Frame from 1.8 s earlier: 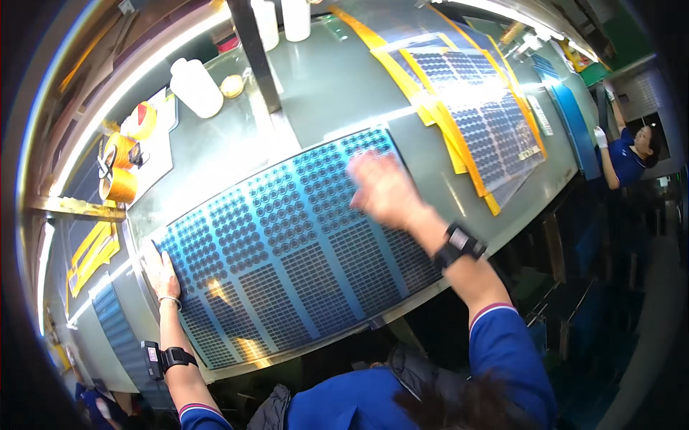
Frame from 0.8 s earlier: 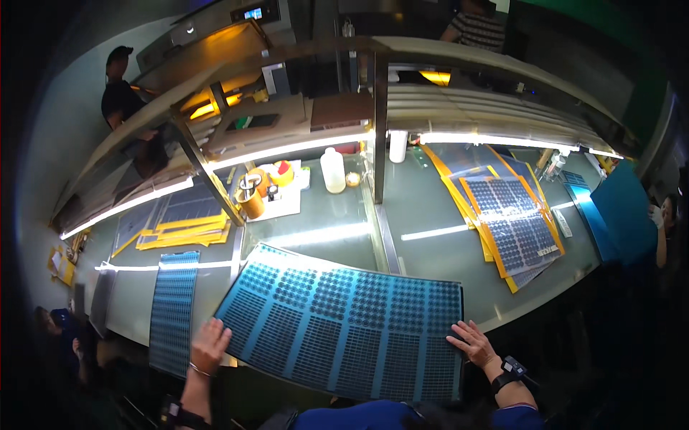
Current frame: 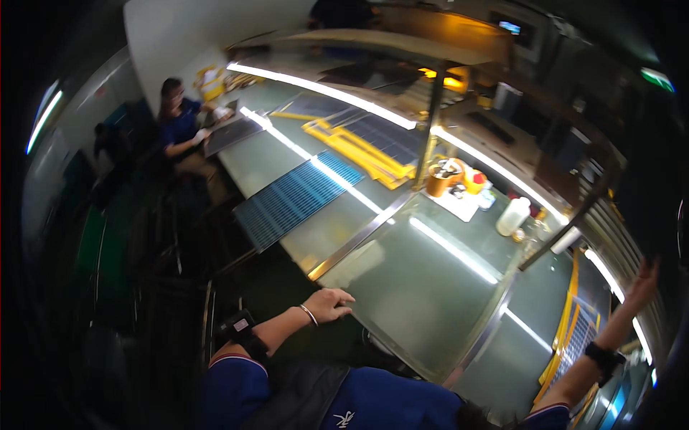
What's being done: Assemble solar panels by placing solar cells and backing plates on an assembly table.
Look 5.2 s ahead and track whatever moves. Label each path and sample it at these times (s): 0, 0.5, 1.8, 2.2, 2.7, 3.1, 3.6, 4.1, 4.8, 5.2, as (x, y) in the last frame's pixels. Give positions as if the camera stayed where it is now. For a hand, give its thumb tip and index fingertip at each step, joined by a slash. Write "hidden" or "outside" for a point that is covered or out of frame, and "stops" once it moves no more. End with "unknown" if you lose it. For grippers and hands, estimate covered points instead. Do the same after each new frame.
blue backing plate: hidden hidden hidden outside outside hidden outside (409, 311) (410, 310) (413, 305)
blue backing plate: (298, 199) (298, 199) (298, 199) (298, 199) (298, 199) (298, 199) (298, 199) (295, 224) (298, 234) (299, 225)
transparent film with black cell pattern: (298, 199) (298, 199) (298, 199) (298, 199) (298, 199) (298, 199) (298, 199) (294, 222) (292, 229) (299, 218)
left hand: (350, 312)/(353, 302) (288, 304)/(286, 297) (376, 271)/(383, 253) (410, 288)/(414, 267) (408, 260)/(413, 243) (407, 285)/(406, 267) (390, 356)/(405, 341) (282, 242)/(281, 222) (315, 264)/(317, 242) (317, 265)/(326, 252)
right hand: (646, 262)/(655, 260) (605, 250)/(616, 243) outside outside outside unknown

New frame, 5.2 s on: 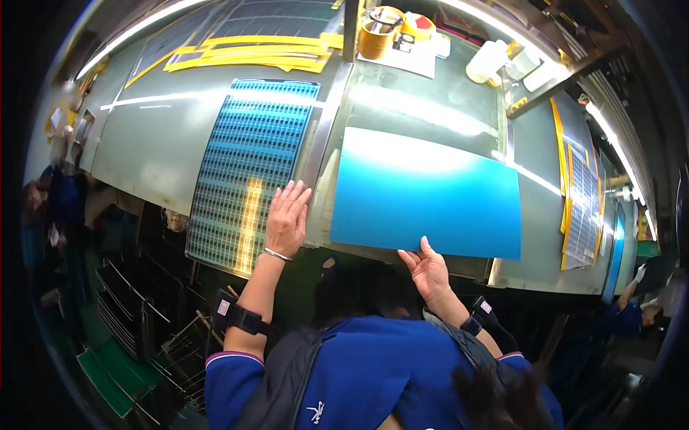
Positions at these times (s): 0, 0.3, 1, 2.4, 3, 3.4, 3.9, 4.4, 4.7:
blue backing plate: (428, 193) (440, 199) (481, 212) (430, 166) (436, 161) stops
blue backing plate: (251, 172) (259, 153) stops
transparent film with black cell pattern: (251, 172) (262, 171) (262, 171) (257, 166) (250, 148) (254, 144) (202, 122) (415, 186) (419, 207)
left hand: (304, 206)/(304, 186) (321, 205)/(327, 182) (301, 248)/(295, 215) (283, 251)/(286, 243) (247, 237)/(249, 236) (296, 196)/(294, 181) (285, 180)/(277, 164) (303, 212)/(315, 215) (325, 231)/(321, 219)
right hand: (427, 237)/(416, 235) (433, 240)/(423, 239) (503, 249)/(512, 251) (489, 139)/(491, 123) (318, 154)/(306, 149) (304, 153)/(302, 149) (253, 99)/(236, 96) (424, 247)/(421, 239) (481, 275)/(476, 277)

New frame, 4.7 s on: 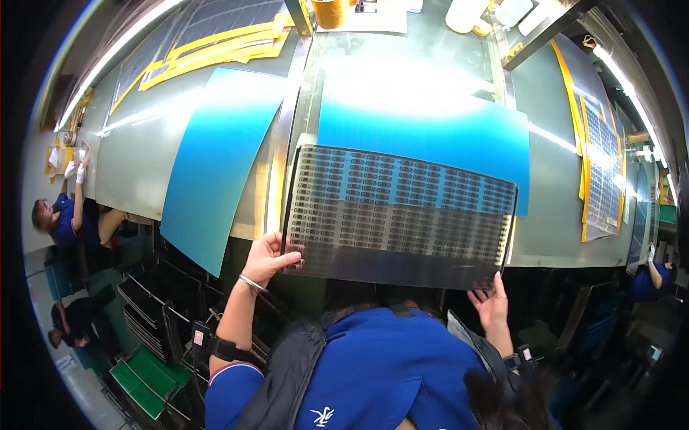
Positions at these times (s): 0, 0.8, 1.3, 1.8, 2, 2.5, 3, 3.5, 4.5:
transparent film with black cell pattern: (401, 218) (424, 143) (423, 144) (421, 146) (423, 144) (428, 159) (431, 150) (425, 150) (439, 150)
left hand: (297, 253)/(293, 238) (318, 192)/(330, 164) (319, 187)/(333, 161) (314, 194)/(330, 167) (314, 193)/(332, 164) (305, 197)/(322, 165) (305, 201)/(322, 168) (303, 202)/(315, 165) (336, 105)/(325, 85)
right hand: (496, 274)/(492, 275) (530, 192)/(535, 183) (533, 192)/(537, 183) (533, 193)/(537, 185) (535, 192)/(539, 184) (539, 190)/(540, 170) (520, 128)/(521, 121) (516, 129)/(517, 118) (513, 217)/(530, 180)

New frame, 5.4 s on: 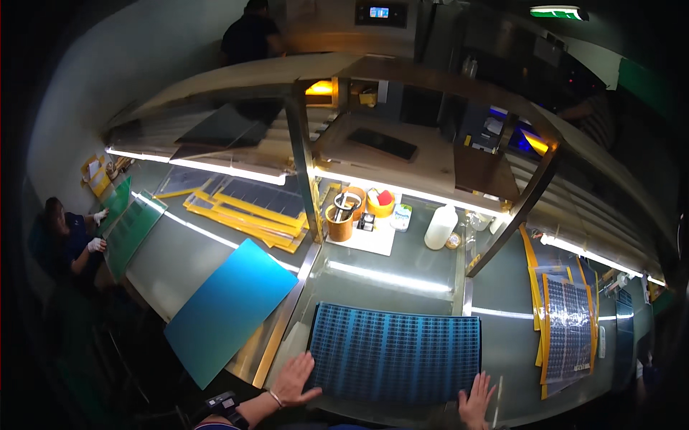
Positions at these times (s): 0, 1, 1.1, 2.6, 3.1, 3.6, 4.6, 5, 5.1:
blue backing plate: (229, 309) (229, 309) (227, 311) (251, 345) (442, 427) hidden hidden hidden hidden
transparent film with black cell pattern: hidden hidden hidden (254, 339) (333, 318) (384, 398) (454, 419) hidden hidden
left hand: (319, 391)/(312, 360) (240, 388)/(227, 346) (231, 391)/(218, 354) (255, 395)/(256, 384) (246, 336)/(247, 335) (367, 423)/(376, 413) outside outside outside
right hand: (465, 391)/(478, 377) (366, 384)/(375, 367) (367, 384)/(376, 367) (274, 373)/(266, 370) outside unknown

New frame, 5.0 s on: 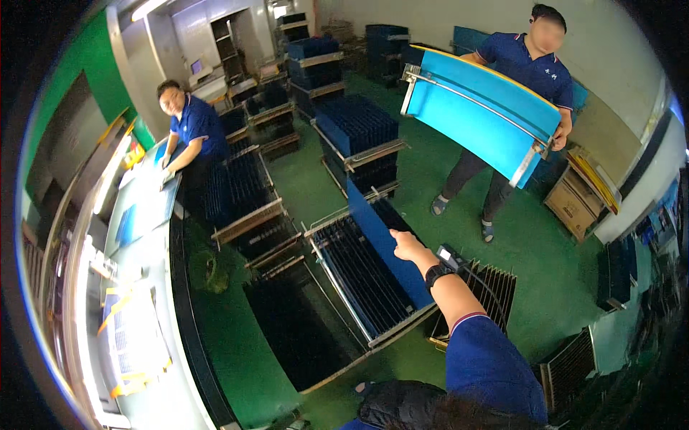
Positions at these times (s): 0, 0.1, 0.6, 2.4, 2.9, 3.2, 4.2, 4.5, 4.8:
left hand: outside outside/(249, 428) outside outside outside outside stops
right hand: (399, 248)/(391, 228) (399, 249)/(391, 230) (403, 245)/(396, 226) (238, 422)/(248, 420) outside/(212, 429) (196, 429)/(194, 424) (196, 425)/(193, 421) (197, 427)/(193, 423) outside/(191, 427)

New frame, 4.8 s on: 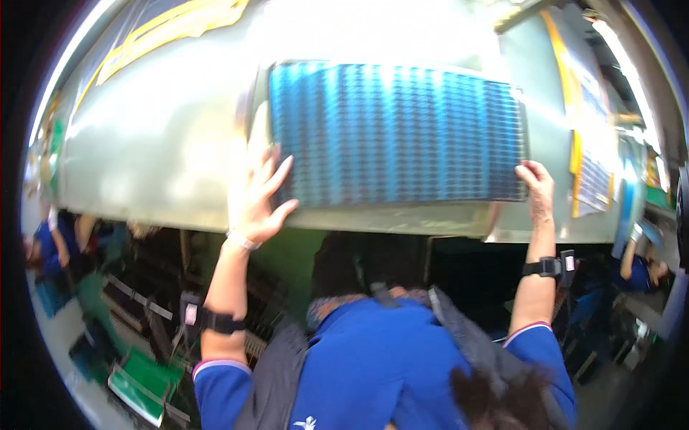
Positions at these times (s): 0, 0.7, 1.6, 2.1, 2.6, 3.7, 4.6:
left hand: (291, 205)/(289, 160) (288, 212)/(283, 166) (285, 99)/(272, 77) (289, 101)/(270, 76) (300, 180)/(261, 145) unknown
right hand: (519, 168)/(521, 158) (500, 99)/(499, 85) (485, 152)/(504, 114) (462, 187)/(464, 147) (495, 172)/(512, 148) (645, 99)/(636, 93) (485, 208)/(488, 199)

